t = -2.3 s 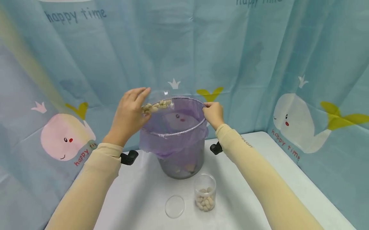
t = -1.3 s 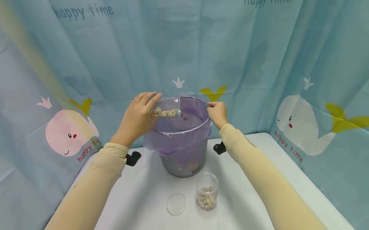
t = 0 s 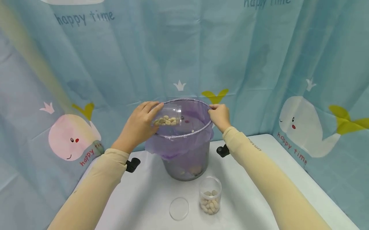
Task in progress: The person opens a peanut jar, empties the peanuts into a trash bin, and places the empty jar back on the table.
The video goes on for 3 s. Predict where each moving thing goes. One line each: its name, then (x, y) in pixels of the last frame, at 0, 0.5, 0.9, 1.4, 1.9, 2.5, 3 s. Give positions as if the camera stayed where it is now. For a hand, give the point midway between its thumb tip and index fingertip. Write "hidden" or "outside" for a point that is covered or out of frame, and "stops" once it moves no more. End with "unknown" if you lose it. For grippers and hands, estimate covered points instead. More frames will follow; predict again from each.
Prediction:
clear plastic peanut jar: (166, 115) (162, 113) (163, 114) (160, 110) (159, 106) (171, 113) (167, 112)
left hand: (156, 114) (153, 113) (151, 112) (150, 111) (149, 107) (158, 109) (156, 110)

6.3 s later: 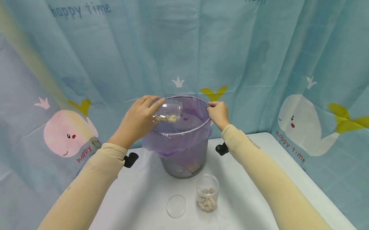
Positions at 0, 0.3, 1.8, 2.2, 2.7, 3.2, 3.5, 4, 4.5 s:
clear plastic peanut jar: (166, 112) (160, 101) hidden (161, 104) (160, 103) (162, 107) (161, 107) (161, 109) (160, 106)

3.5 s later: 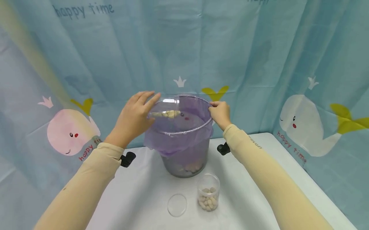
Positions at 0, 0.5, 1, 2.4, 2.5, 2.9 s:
clear plastic peanut jar: (163, 107) (163, 108) (162, 105) (170, 111) (169, 110) (171, 113)

